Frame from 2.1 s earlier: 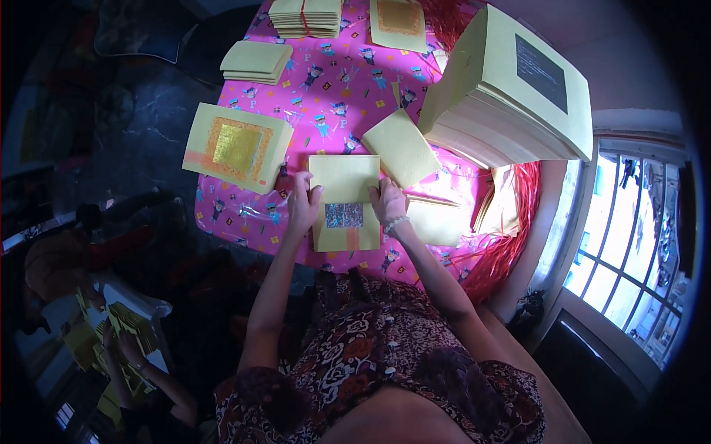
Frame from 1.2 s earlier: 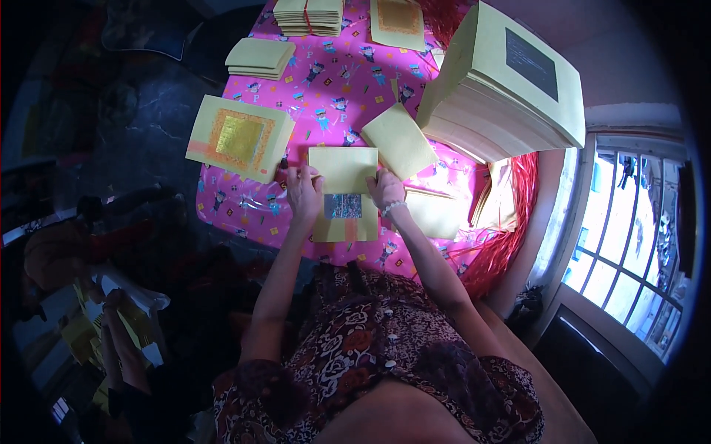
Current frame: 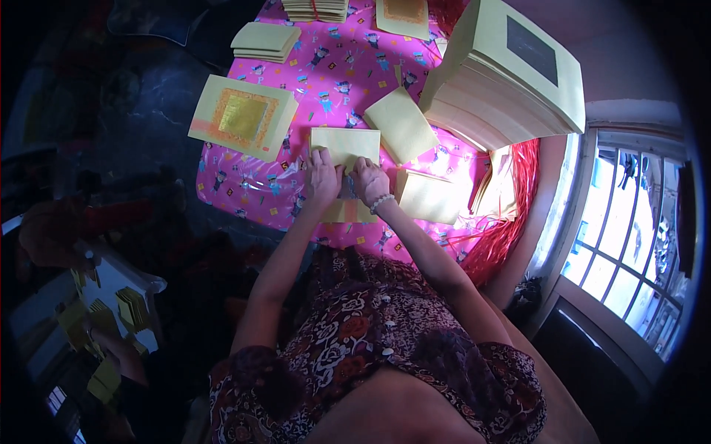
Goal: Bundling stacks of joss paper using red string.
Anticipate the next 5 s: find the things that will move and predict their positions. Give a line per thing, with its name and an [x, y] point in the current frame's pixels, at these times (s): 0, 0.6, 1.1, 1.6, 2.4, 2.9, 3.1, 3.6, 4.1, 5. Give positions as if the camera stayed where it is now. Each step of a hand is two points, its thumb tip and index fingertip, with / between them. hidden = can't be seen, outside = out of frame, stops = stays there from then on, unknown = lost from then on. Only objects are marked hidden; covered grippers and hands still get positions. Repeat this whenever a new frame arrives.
folded yellow joss paper: [345, 149] [346, 150] [345, 149] [346, 151] [337, 149] [418, 182] [428, 185] [426, 189] [424, 189] [435, 195]
left hand: [341, 165]/[326, 151] [332, 170]/[325, 152] [327, 171]/[319, 168] [326, 171]/[320, 168] [305, 152]/[303, 153] [382, 186]/[381, 179] [394, 187]/[391, 182] [395, 189]/[390, 184] [394, 190]/[388, 181] [365, 190]/[359, 178]
right hand: [352, 173]/[359, 169] [355, 176]/[360, 170] [348, 172]/[358, 163] [346, 174]/[357, 162] [345, 169]/[349, 157] [441, 193]/[444, 189] [446, 196]/[450, 193] [444, 200]/[450, 203] [441, 200]/[447, 197] [453, 191]/[462, 183]

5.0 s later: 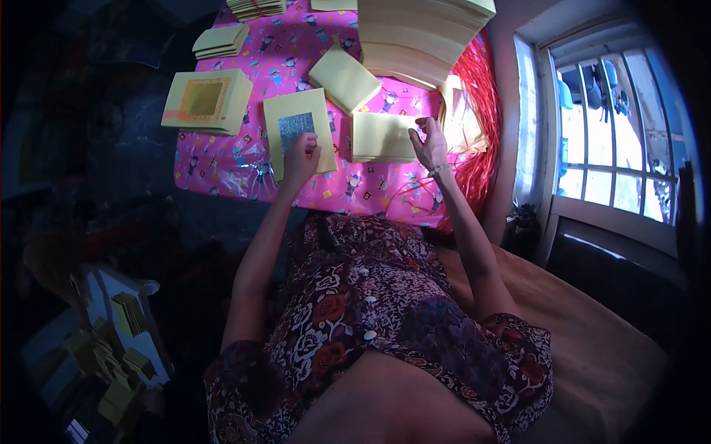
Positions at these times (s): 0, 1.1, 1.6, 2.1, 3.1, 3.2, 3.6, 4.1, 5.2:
folded yellow joss paper: hidden [300, 135] [300, 135] [300, 134] [295, 124] [299, 122] stops
thin stack of silver-foil joss paper: [298, 131] [298, 136] [298, 136] [299, 136] [302, 146] stops
left hand: [322, 148]/[314, 138] [307, 177]/[300, 163] [305, 175]/[300, 162] [305, 174]/[300, 162] [277, 137]/[275, 133] [278, 135]/[275, 132] [282, 132]/[273, 126] [280, 130]/[266, 120] [281, 130]/[273, 123]
right hand: [410, 132]/[418, 124] [329, 166]/[332, 160] [327, 165]/[331, 159] unknown

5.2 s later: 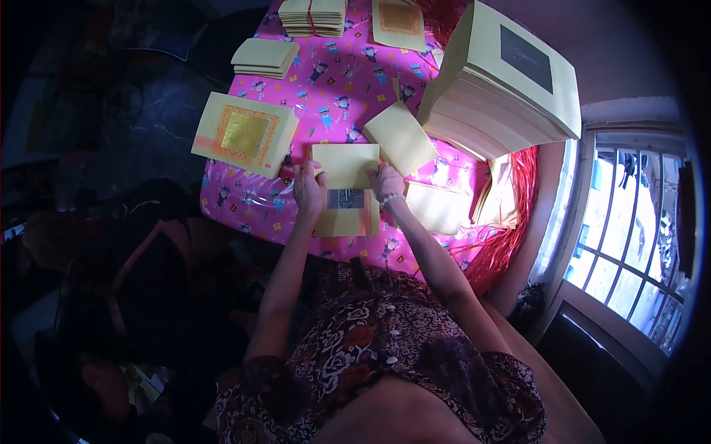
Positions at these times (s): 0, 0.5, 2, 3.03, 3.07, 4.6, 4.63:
folded yellow joss paper: [345, 165] [347, 164] [346, 165] [342, 169] [343, 169] [416, 196] [416, 196]
left hand: [324, 174]/[316, 166] [346, 178]/[325, 166] [339, 185]/[332, 182] [339, 180]/[333, 178] [340, 180]/[333, 179] [391, 203]/[385, 197] [391, 204]/[385, 198]
right hand: [368, 171]/[380, 171] [366, 168]/[379, 169] [358, 188]/[364, 180] [370, 181]/[377, 163] [371, 181]/[377, 162] [439, 215]/[449, 213] [439, 216]/[449, 214]

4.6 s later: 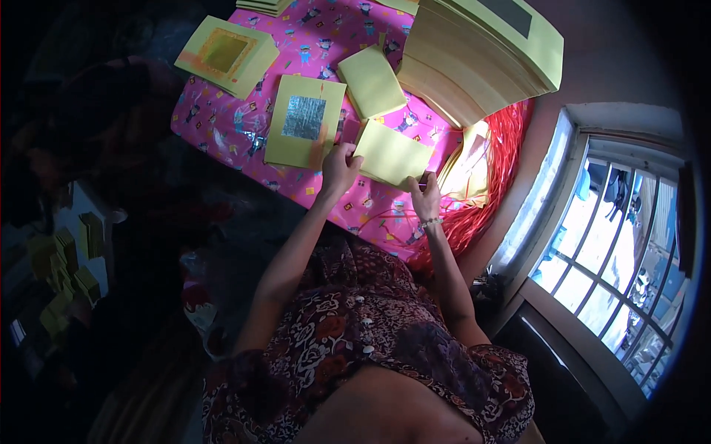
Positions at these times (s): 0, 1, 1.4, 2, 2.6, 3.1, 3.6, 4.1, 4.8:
folded yellow joss paper: [392, 155] [396, 132] [396, 132] hidden hidden hidden hidden hidden hidden
left hand: [360, 157]/[354, 149] [373, 139]/[366, 121] [258, 217]/[250, 210] [274, 275]/[269, 277] [327, 246]/[327, 243] [330, 231]/[333, 231] [329, 286]/[331, 288] [344, 373]/[346, 382] [372, 314]/[374, 331]
right hand: [409, 179]/[419, 178] [412, 144]/[417, 132] [357, 95]/[357, 87] [254, 180]/[250, 184] [248, 248]/[247, 251] [254, 250]/[254, 254] [280, 259]/[281, 265] [284, 288]/[283, 296] [284, 262]/[283, 260]

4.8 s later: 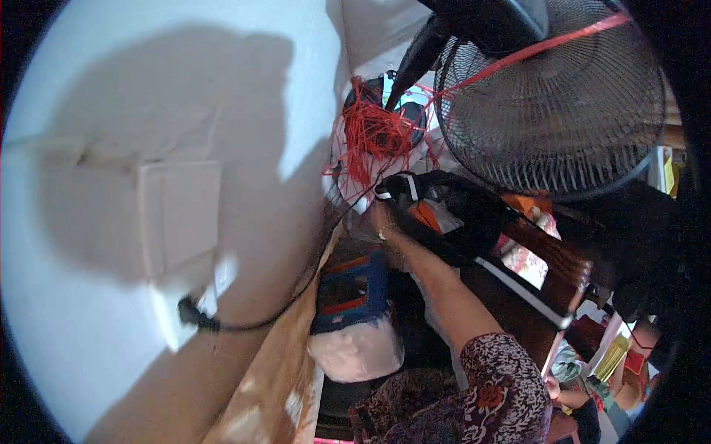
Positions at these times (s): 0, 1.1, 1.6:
length of red string: [528, 52] [528, 52] [603, 28]
left hand: [238, 355]/[222, 367] [243, 366]/[227, 369] [217, 399]/[206, 402]
right hand: [372, 206]/[374, 199] [368, 146]/[410, 147] [381, 207]/[334, 224]

